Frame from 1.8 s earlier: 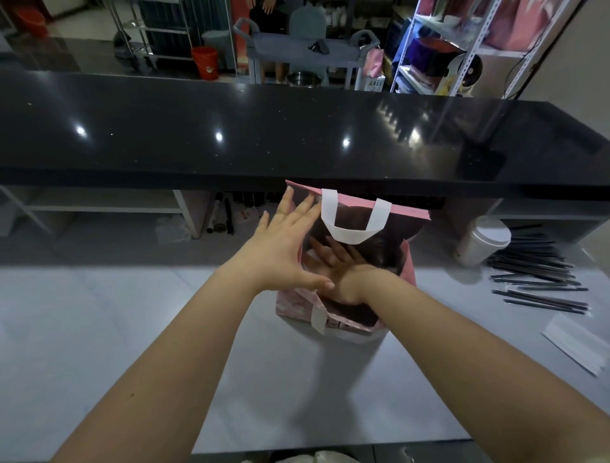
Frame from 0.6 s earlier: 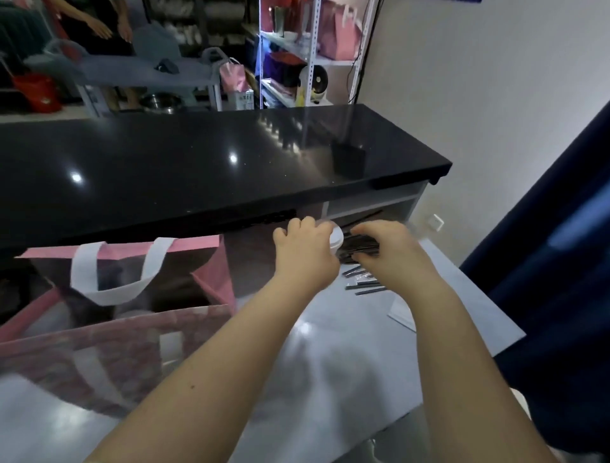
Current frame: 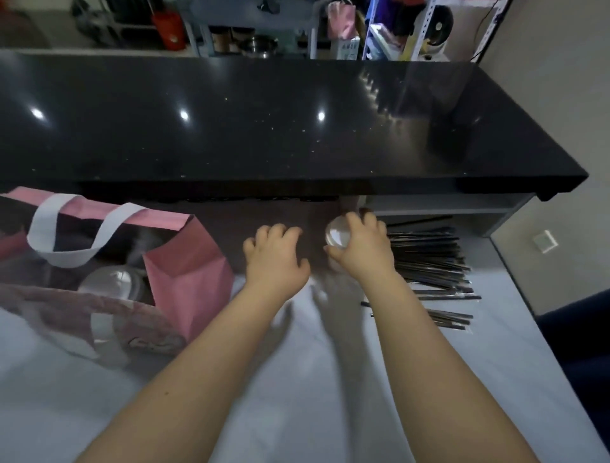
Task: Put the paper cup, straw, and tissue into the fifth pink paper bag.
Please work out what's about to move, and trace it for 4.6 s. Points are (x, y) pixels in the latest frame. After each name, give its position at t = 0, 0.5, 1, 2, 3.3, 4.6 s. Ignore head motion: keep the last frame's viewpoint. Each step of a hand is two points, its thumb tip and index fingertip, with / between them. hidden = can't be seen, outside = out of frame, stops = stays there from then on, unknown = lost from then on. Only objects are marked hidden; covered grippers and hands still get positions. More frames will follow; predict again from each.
pink cat-print bag with white handles: (114, 282) (114, 282) (150, 283) (172, 281) (180, 284) (150, 287)
white lidded paper cup: (340, 239) (307, 228) (240, 181) (172, 273) (165, 291) (165, 291)
left hand: (305, 256)/(298, 229) (262, 209)/(272, 167) (85, 238)/(83, 220) (72, 343)/(86, 210) (92, 345)/(83, 222) (356, 294)/(362, 265)
right hand: (326, 246)/(347, 215) (297, 257)/(292, 208) (189, 214)/(195, 129) (139, 300)/(136, 240) (134, 313)/(156, 264) (410, 310)/(408, 284)

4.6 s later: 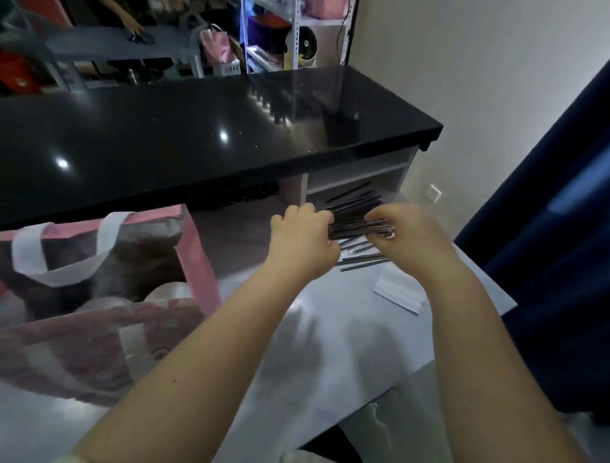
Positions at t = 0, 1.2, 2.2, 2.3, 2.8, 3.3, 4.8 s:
pink cat-print bag with white handles: (105, 305) (105, 305) (105, 305) (105, 305) (141, 298) (177, 292) (141, 303)
small bunch of wrapped black straws: hidden (346, 235) (309, 202) (286, 189) (4, 128) (35, 237) hidden
left hand: (333, 237)/(329, 217) (335, 247)/(324, 231) (280, 230)/(269, 200) (251, 229)/(243, 201) (6, 281)/(1, 248) (62, 310)/(34, 208) (273, 235)/(273, 213)
right hand: (374, 235)/(366, 218) (362, 233)/(360, 229) (321, 219)/(331, 220) (304, 210)/(315, 213) (34, 178)/(28, 189) (47, 263)/(6, 274) (307, 243)/(297, 221)

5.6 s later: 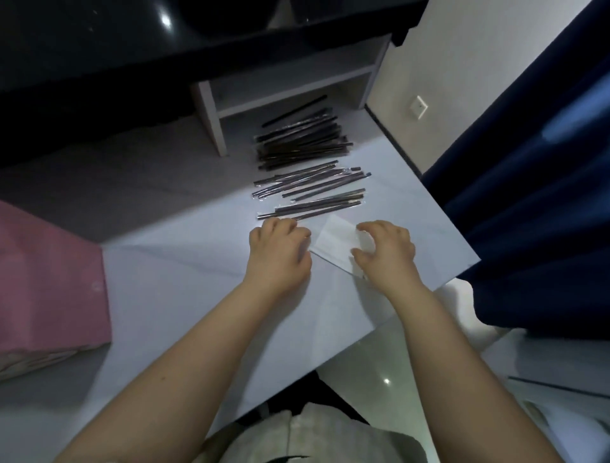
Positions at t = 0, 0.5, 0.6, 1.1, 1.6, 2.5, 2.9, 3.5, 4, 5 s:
pink cat-print bag with white handles: (48, 291) (48, 291) (48, 291) (48, 291) (48, 291) (59, 256) (79, 246) (94, 236) (55, 248) (80, 266)
folded white tissue: (341, 243) (331, 240) (326, 229) (177, 157) outside hidden hidden hidden hidden hidden
left hand: (303, 251)/(306, 239) (298, 235)/(298, 220) (281, 231)/(282, 210) (67, 185)/(45, 137) outside outside outside outside outside outside
right hand: (354, 250)/(358, 228) (343, 238)/(345, 235) (337, 230)/(337, 226) (184, 154)/(163, 134) outside outside outside (15, 323)/outside outside outside

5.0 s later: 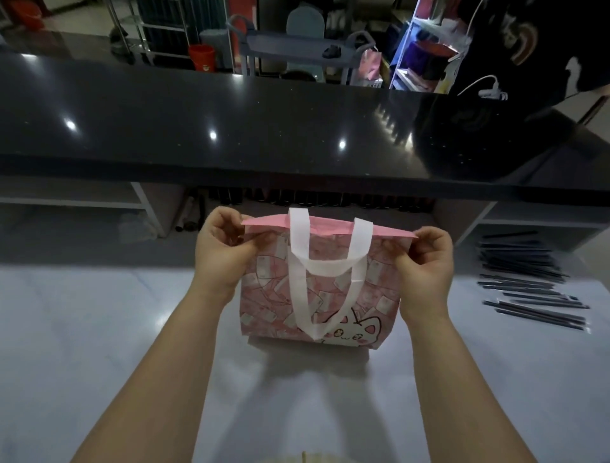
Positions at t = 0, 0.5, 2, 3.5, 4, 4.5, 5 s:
pink cat-print bag with white handles: (322, 282) (321, 288) (321, 289) (319, 301) (322, 296) (304, 286) (306, 283)
left hand: (272, 235)/(252, 222) (288, 243)/(280, 221) (281, 248)/(272, 227) (288, 248)/(298, 248) (268, 240)/(270, 237) (240, 237)/(237, 221) (229, 312)/(224, 300)
right hand: (389, 243)/(411, 231) (390, 256)/(382, 241) (385, 252)/(399, 237) (358, 252)/(350, 254) (391, 251)/(377, 247) (376, 247)/(381, 229) (360, 316)/(365, 308)

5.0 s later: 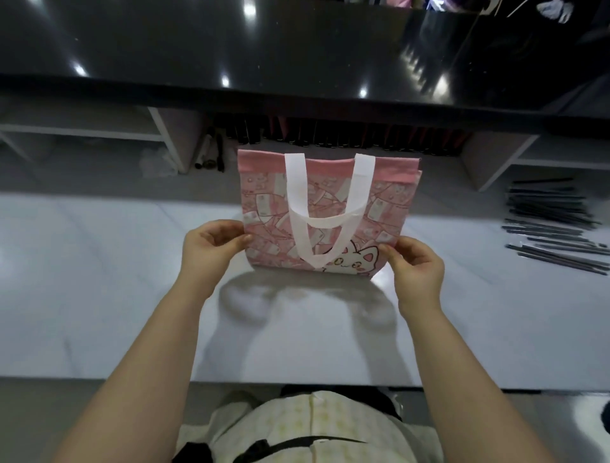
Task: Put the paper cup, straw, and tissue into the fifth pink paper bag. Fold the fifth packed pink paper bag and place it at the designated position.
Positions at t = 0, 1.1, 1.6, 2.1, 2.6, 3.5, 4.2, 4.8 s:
pink cat-print bag with white handles: (326, 215) (230, 236) outside hidden hidden hidden hidden hidden
left hand: (251, 239)/(246, 227) (151, 309)/(145, 301) outside unknown
right hand: (379, 247)/(386, 237) (315, 246)/(313, 232) outside unknown

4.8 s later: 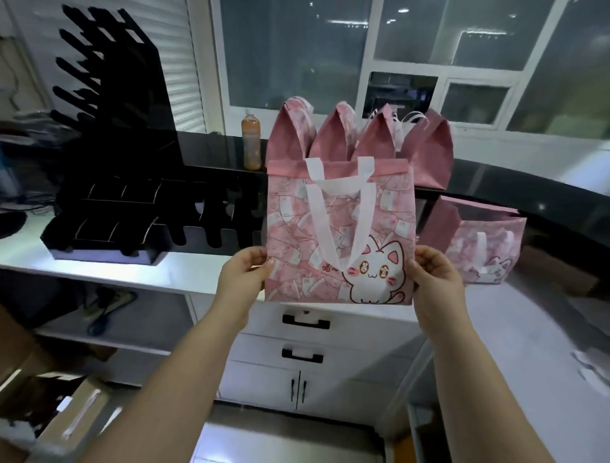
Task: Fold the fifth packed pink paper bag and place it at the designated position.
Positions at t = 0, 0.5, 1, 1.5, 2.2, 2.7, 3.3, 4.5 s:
pink cat-print bag with white handles: (340, 232) (350, 212) (378, 147) (460, 136) (515, 143) (499, 157) (496, 160) (462, 152)
left hand: (272, 263)/(273, 253) (308, 224)/(307, 223) (352, 160)/(345, 155) (457, 147)/(452, 148) (521, 161)/(520, 162) (477, 168)/(472, 155) (476, 179)/(473, 172) (439, 176)/(440, 176)
right hand: (406, 259)/(408, 253) (398, 231)/(396, 227) (396, 178)/(415, 162) (441, 183)/(467, 165) (505, 178)/(515, 169) (506, 177)/(515, 167) (510, 181)/(509, 173) (485, 183)/(475, 172)

